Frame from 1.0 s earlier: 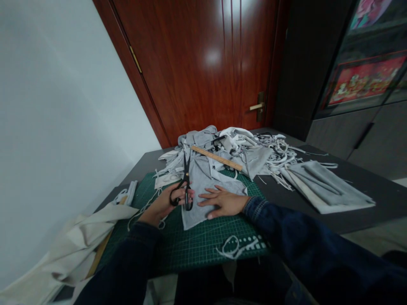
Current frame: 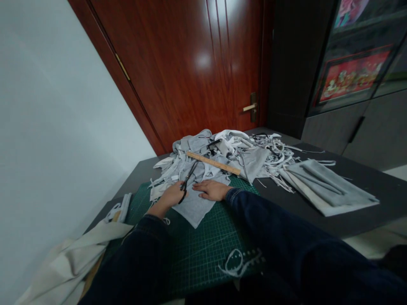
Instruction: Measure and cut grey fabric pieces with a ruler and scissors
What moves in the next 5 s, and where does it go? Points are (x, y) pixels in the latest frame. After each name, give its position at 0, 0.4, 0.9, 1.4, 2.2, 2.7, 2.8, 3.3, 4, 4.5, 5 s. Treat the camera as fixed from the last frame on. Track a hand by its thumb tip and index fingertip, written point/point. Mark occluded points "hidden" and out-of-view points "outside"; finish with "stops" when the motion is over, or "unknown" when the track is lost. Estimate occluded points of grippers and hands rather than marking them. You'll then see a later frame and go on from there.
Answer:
black scissors: (186, 180) (191, 176) (178, 170) (180, 218) (186, 200) (172, 245) (169, 250) (157, 281) (164, 276) (168, 275) (170, 279)
grey fabric piece: (196, 200) (193, 200) (191, 192) (190, 191) (194, 190) (191, 193) (191, 194) stops
left hand: (187, 193)/(189, 187) (195, 188)/(195, 180) (184, 180)/(185, 174) (176, 224)/(184, 224) (191, 205)/(190, 205) (167, 248)/(174, 260) (164, 249)/(166, 273) (148, 299)/outside (158, 304)/(159, 294) (164, 303)/(163, 297) outside/(164, 301)
right hand: (200, 197)/(192, 190) (200, 204)/(197, 193) (198, 206)/(193, 189) (208, 211)/(203, 209) (207, 232)/(195, 232) (208, 240)/(196, 235) (208, 239)/(195, 235) (209, 239)/(195, 236) (209, 235)/(196, 226) (213, 229)/(200, 228) (212, 236)/(200, 235)

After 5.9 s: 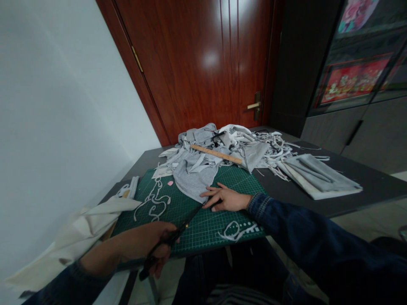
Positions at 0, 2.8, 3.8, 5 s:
left hand: (169, 258)/(170, 251) (177, 261)/(180, 252) (181, 253)/(181, 246) (177, 249)/(176, 245)
right hand: (212, 213)/(203, 210) (212, 209)/(205, 209) (215, 208)/(206, 203) (218, 215)/(206, 205)

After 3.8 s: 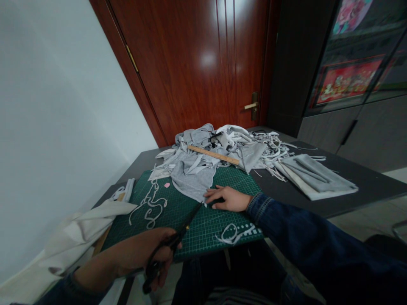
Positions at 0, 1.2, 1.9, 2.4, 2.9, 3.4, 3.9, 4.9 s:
black scissors: (179, 236) (177, 235) (180, 234) (184, 233) (187, 230) (190, 228) (192, 225) (196, 220)
left hand: (177, 259)/(177, 251) (173, 254)/(172, 250) (172, 261)/(174, 252) (185, 258)/(178, 253) (191, 246)/(185, 248) (195, 243)/(190, 243) (194, 242)/(190, 239) (195, 238)/(197, 233)
right hand: (212, 210)/(203, 205) (215, 218)/(203, 207) stops

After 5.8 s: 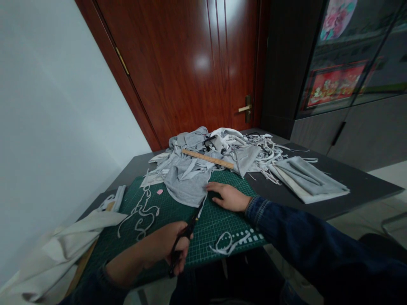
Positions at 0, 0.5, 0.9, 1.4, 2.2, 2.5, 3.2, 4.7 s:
black scissors: (190, 228) (187, 226) (186, 226) (191, 222) (194, 219) (195, 218) (196, 216) hidden
left hand: (190, 248)/(192, 241) (189, 241)/(188, 239) (184, 248)/(187, 240) (188, 241)/(192, 233) (194, 236)/(196, 230) (198, 234)/(197, 229) (200, 231)/(200, 226) unknown
right hand: (214, 200)/(203, 191) (213, 221)/(202, 201) (214, 222)/(203, 206) (213, 221)/(202, 207) (214, 222)/(203, 208) (214, 222)/(203, 209) (214, 222)/(203, 210) (216, 219)/(204, 196)

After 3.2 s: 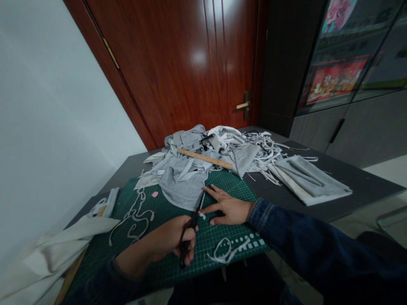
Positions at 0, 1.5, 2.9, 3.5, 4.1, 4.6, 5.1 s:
right hand: (212, 227)/(200, 213) (215, 224)/(202, 199) (219, 230)/(203, 204) (218, 229)/(203, 204) (218, 229)/(203, 204) (218, 230)/(203, 206) (217, 230)/(203, 208)

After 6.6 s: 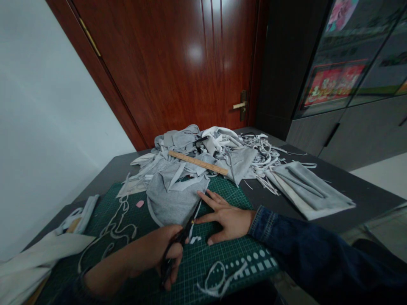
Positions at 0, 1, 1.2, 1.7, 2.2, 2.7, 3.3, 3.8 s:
black scissors: (185, 233) (182, 235) (182, 234) (184, 231) (188, 227) (188, 223) (191, 220) (179, 235)
left hand: (186, 255)/(187, 249) (186, 257)/(184, 252) (187, 250)/(183, 251) (187, 247)/(185, 247) (186, 251)/(188, 243) (184, 246)/(188, 238) (191, 243)/(192, 236) (180, 255)/(179, 251)
right hand: (212, 252)/(194, 224) (212, 233)/(201, 207) (212, 233)/(201, 208) (212, 232)/(201, 208) (212, 232)/(201, 208) (212, 233)/(201, 210) (212, 234)/(201, 210) (209, 222)/(203, 194)

